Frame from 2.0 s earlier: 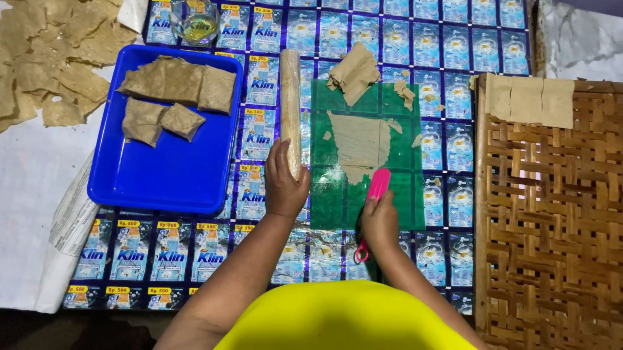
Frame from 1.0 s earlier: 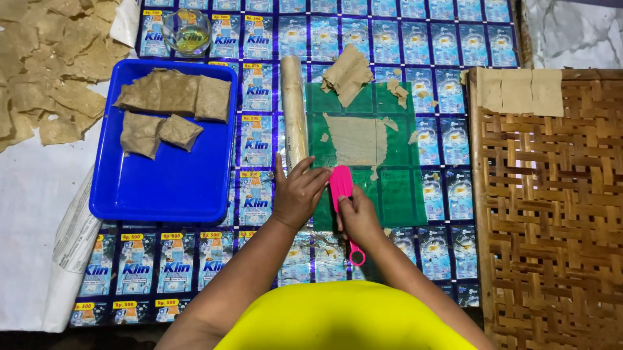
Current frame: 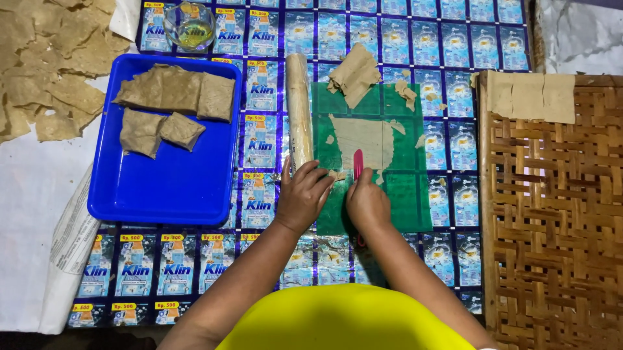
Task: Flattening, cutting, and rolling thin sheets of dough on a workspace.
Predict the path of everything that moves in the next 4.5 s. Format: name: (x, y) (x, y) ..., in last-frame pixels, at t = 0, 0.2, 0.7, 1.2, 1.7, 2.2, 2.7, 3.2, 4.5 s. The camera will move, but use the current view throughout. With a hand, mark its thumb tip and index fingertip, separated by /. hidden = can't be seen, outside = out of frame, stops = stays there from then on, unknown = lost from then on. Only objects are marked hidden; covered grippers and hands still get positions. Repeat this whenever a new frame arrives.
pink plastic spatula: (358, 175) (358, 166) (357, 134) (415, 181) (412, 148) (398, 125) (398, 166) (391, 178) (417, 156)
flat square of dough: (371, 144) (371, 144) (371, 144) (371, 144) (371, 144) (371, 144) (371, 144) (371, 144) (369, 160)
crumpled dough trimming: (387, 146) (387, 146) (387, 146) (387, 146) (387, 146) (387, 146) (387, 176) (389, 190) (389, 190)
left hand: (329, 187)/(332, 179) (329, 186)/(331, 178) (327, 185)/(329, 177) (327, 184)/(329, 175) (330, 185)/(331, 178) (333, 183)/(332, 177) (335, 182)/(333, 176) (327, 176)/(330, 165) (351, 134)/(363, 146)
right hand: (355, 182)/(366, 178) (354, 172)/(365, 170) (354, 139)/(365, 135) (418, 185)/(418, 167) (415, 155)/(405, 138) (393, 130)/(395, 119) (394, 179)/(394, 180) (396, 181)/(396, 182) (406, 163)/(402, 155)

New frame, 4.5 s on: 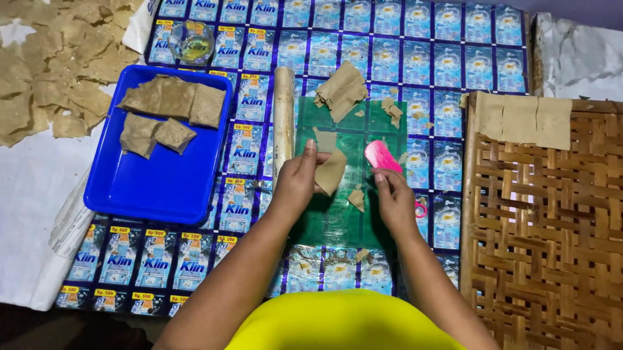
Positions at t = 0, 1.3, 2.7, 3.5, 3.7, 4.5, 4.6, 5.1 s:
pink plastic spatula: (391, 171) (400, 169) (400, 169) (400, 169) (400, 169) (400, 169) (399, 169) (414, 142)
flat square of dough: (330, 172) (596, 107) (622, 94) (589, 119) (586, 119) (588, 124) stops
left hand: (311, 145)/(331, 158) (386, 204)/(384, 183) (385, 206)/(385, 186) (385, 205)/(385, 186) (384, 205)/(384, 186) (359, 182)/(373, 177) (346, 172)/(368, 176) (310, 162)/(311, 152)
right hand: (376, 178)/(375, 170) outside/(618, 103) outside (599, 133)/(597, 122) (597, 127)/(592, 125) (434, 173)/(446, 180) (405, 185)/(417, 180) (415, 150)/(417, 145)

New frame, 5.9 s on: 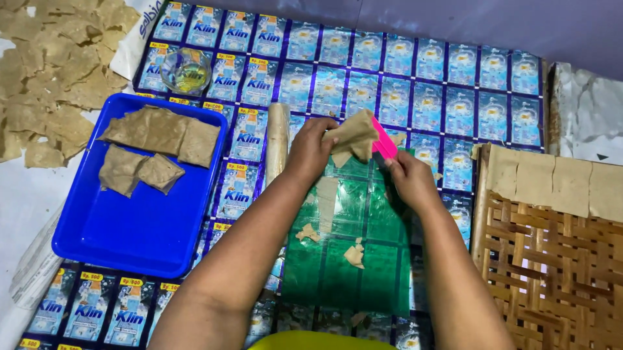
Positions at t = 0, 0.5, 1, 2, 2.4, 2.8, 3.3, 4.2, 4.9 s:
pink plastic spatula: (389, 154) (408, 204) (430, 220) stops
wooden rolling pin: (275, 156) (275, 156) (297, 186) (351, 178) (350, 188) (347, 182) (347, 166) (344, 211) (343, 181)
ragged folded dough sheet: (352, 136) (354, 180) (345, 175) stops
left hand: (336, 138)/(335, 125) (341, 173)/(344, 160) (290, 214)/(281, 178) (321, 164)/(309, 168) (311, 165)/(307, 165) (309, 164)/(308, 142) (312, 131)/(312, 98) (313, 211)/(311, 183) (318, 149)/(313, 124)
right hand: (389, 161)/(393, 163) (414, 232)/(417, 217) (428, 231)/(432, 216) (391, 145)/(392, 155) (388, 161)/(391, 172) (389, 163)/(393, 130) (382, 133)/(393, 105) (371, 216)/(395, 190) (374, 156)/(388, 129)

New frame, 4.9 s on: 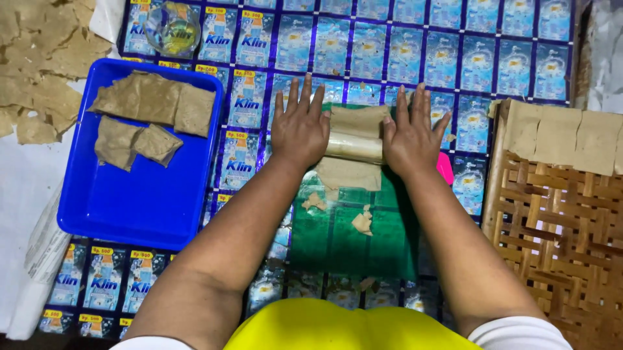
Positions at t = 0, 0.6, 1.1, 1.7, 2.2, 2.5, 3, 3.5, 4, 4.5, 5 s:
wooden rolling pin: (354, 148) (354, 149) (350, 179) (352, 182) (355, 179) (351, 203) (348, 224) (348, 199) (356, 146) (352, 167) (349, 211)
left hand: (327, 113)/(320, 85) (322, 127)/(318, 94) (323, 174)/(318, 148) (326, 175)/(320, 151) (325, 146)/(319, 121) (321, 179)/(315, 152) (295, 225)/(311, 204) (325, 192)/(311, 160) (327, 92)/(315, 58) (323, 148)/(321, 119) (317, 222)/(316, 190)
right hand: (388, 119)/(404, 88) (382, 125)/(396, 99) (377, 177)/(399, 149) (376, 182)/(401, 153) (389, 147)/(403, 124) (381, 184)/(401, 157) (385, 242)/(391, 210) (372, 194)/(401, 170) (391, 94)/(421, 65) (378, 148)/(393, 118) (373, 227)/(398, 196)

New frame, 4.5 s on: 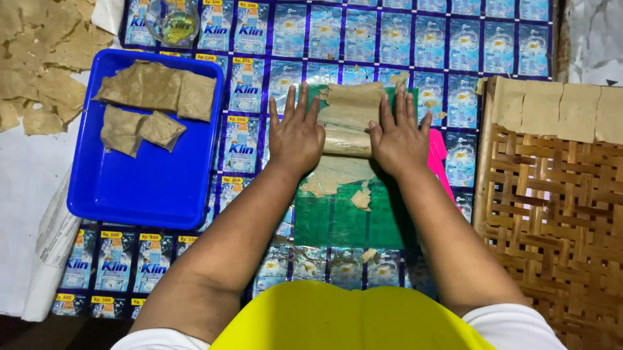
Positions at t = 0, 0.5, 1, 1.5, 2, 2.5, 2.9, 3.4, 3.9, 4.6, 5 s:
wooden rolling pin: (348, 144) (346, 185) (347, 173) (351, 133) (345, 166) (347, 137) (349, 118) (342, 154) (344, 133) (340, 152) (342, 175)
left hand: (319, 124)/(315, 96) (315, 197)/(313, 165) (322, 175)/(315, 143) (328, 93)/(317, 67) (324, 154)/(312, 122) (324, 103)/(312, 73) (321, 64)/(307, 35) (318, 140)/(308, 110) (318, 102)/(310, 73) (317, 148)/(310, 117) (315, 193)/(303, 168)
right hand: (372, 123)/(386, 94) (369, 201)/(393, 169) (368, 177)/(393, 145) (376, 95)/(394, 69) (367, 156)/(393, 123) (376, 106)/(398, 75) (376, 66)/(399, 38) (367, 146)/(393, 113) (370, 108)/(387, 76) (364, 150)/(386, 117) (421, 168)/(429, 157)

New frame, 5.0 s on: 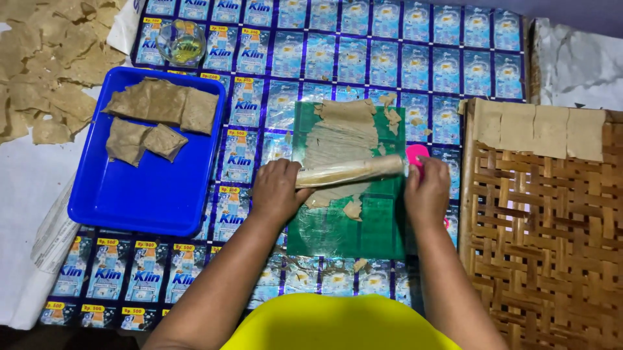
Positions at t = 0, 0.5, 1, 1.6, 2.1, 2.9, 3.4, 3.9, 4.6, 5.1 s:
pink plastic spatula: (422, 165) (432, 171) (443, 156) (424, 142) (397, 136) (360, 136) (415, 196) (391, 198) (360, 200) (350, 213)
wooden rolling pin: (336, 174) (282, 125) (284, 126) (286, 124) (286, 125) (286, 126) (282, 126) (281, 128) stops
left hand: (310, 192)/(299, 167) (287, 170)/(262, 148) (286, 173)/(269, 152) (287, 171)/(271, 151) (288, 171)/(272, 152) (288, 173)/(272, 154) stops
right hand: (411, 168)/(418, 158) (428, 175)/(443, 169) (436, 159)/(443, 150) (408, 142)/(405, 137) (379, 140)/(382, 135) (344, 136)/(346, 132) (399, 193)/(402, 189) (378, 195)/(379, 190) (356, 193)/(362, 189) (349, 204)/(358, 205)

